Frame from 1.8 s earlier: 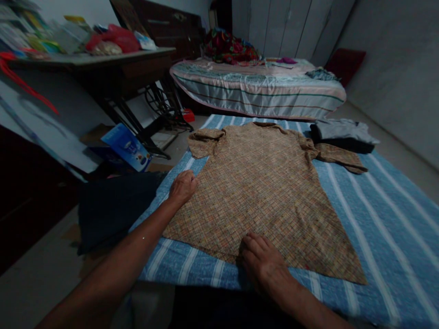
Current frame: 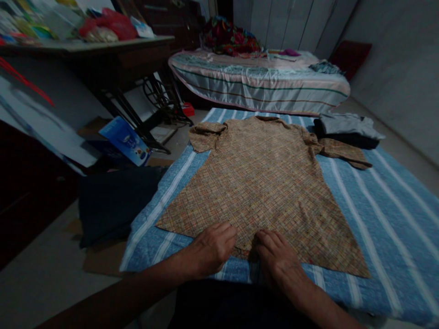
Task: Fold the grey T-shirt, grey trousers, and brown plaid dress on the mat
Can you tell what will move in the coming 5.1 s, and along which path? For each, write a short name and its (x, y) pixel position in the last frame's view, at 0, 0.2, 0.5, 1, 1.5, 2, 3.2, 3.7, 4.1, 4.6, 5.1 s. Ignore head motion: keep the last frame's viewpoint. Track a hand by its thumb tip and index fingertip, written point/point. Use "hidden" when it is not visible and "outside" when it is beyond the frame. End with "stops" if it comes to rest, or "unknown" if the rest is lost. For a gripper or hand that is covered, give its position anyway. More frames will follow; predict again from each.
right hand: (261, 252)/(253, 250) (261, 254)/(253, 250) (260, 252)/(252, 248) (256, 251)/(250, 245) (257, 253)/(249, 248) (255, 254)/(247, 248) (260, 257)/(248, 250) (261, 258)/(249, 250) (260, 260)/(248, 252) (263, 261)/(249, 252) (303, 258)/(290, 250)

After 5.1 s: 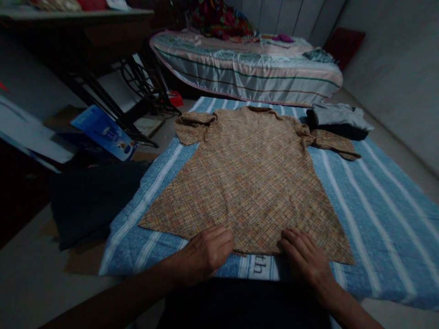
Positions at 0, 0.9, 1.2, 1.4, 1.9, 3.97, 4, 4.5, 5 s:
brown plaid dress: (252, 167) (251, 168) (250, 170) (251, 170) (253, 170) (255, 173) (255, 173) (254, 173) (253, 176)
left hand: (227, 250)/(226, 258) (228, 250)/(225, 261) (224, 250)/(223, 261) (224, 251)/(224, 261) (225, 253)/(225, 262) (168, 236)/(174, 240) (168, 236)/(174, 240) (166, 237)/(170, 245) (194, 225)/(193, 225)
right hand: (292, 251)/(280, 243) (328, 261)/(311, 250) (336, 262)/(322, 249) (342, 264)/(329, 252) (348, 271)/(333, 257) (237, 270)/(223, 250) (237, 270)/(224, 250) (238, 270)/(223, 250) (231, 273)/(221, 251)

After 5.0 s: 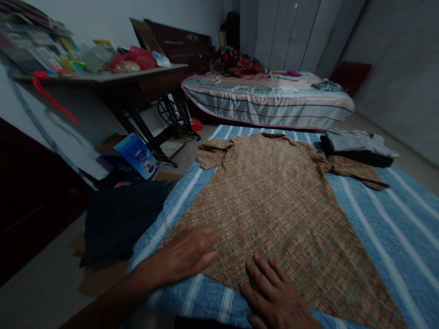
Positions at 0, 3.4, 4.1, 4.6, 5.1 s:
brown plaid dress: (272, 201) (261, 190) (252, 185) stops
left hand: (215, 252)/(214, 252) (287, 168)/(279, 161) (285, 171)/(279, 163) (290, 171)/(283, 163) (290, 171)/(283, 164)

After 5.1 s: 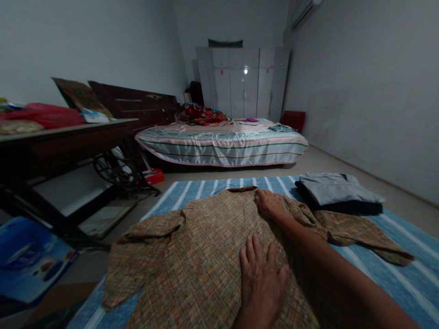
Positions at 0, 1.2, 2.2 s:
brown plaid dress: (230, 290) (230, 288) (238, 312)
left hand: (287, 264)/(273, 244) (286, 263)/(273, 244) (273, 253)/(261, 233)
right hand: (257, 198)/(257, 195) (257, 199)/(257, 194) (289, 301)/(281, 264)

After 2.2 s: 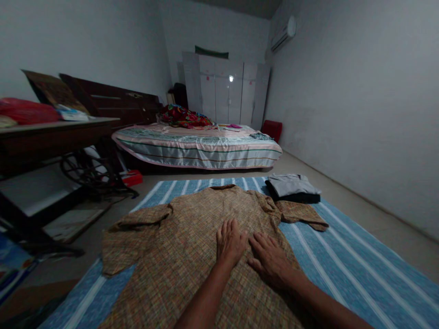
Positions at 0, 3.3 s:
brown plaid dress: (214, 274) (225, 255)
left hand: (243, 233)/(235, 221) (276, 224)/(280, 220)
right hand: (251, 262)/(248, 240) (332, 193)/(329, 189)

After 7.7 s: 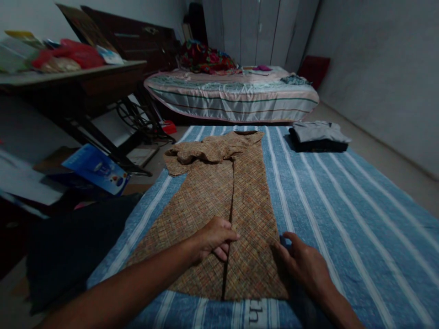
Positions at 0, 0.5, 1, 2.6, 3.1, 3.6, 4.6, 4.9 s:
brown plaid dress: (224, 196) (226, 195) (227, 195) (221, 193) (224, 185) (226, 183) stops
left hand: (243, 238)/(235, 240) (254, 236)/(250, 229) (258, 248)/(251, 237) (230, 168)/(228, 169) (239, 158)/(233, 159) (244, 156)/(245, 156) (245, 153)/(242, 152) (239, 150)/(235, 151)
right hand: (278, 244)/(280, 239) (280, 252)/(277, 232) (285, 254)/(280, 239) (243, 189)/(243, 182) (244, 168)/(247, 160) (258, 153)/(254, 154) (245, 169)/(250, 159) (244, 168)/(250, 158)

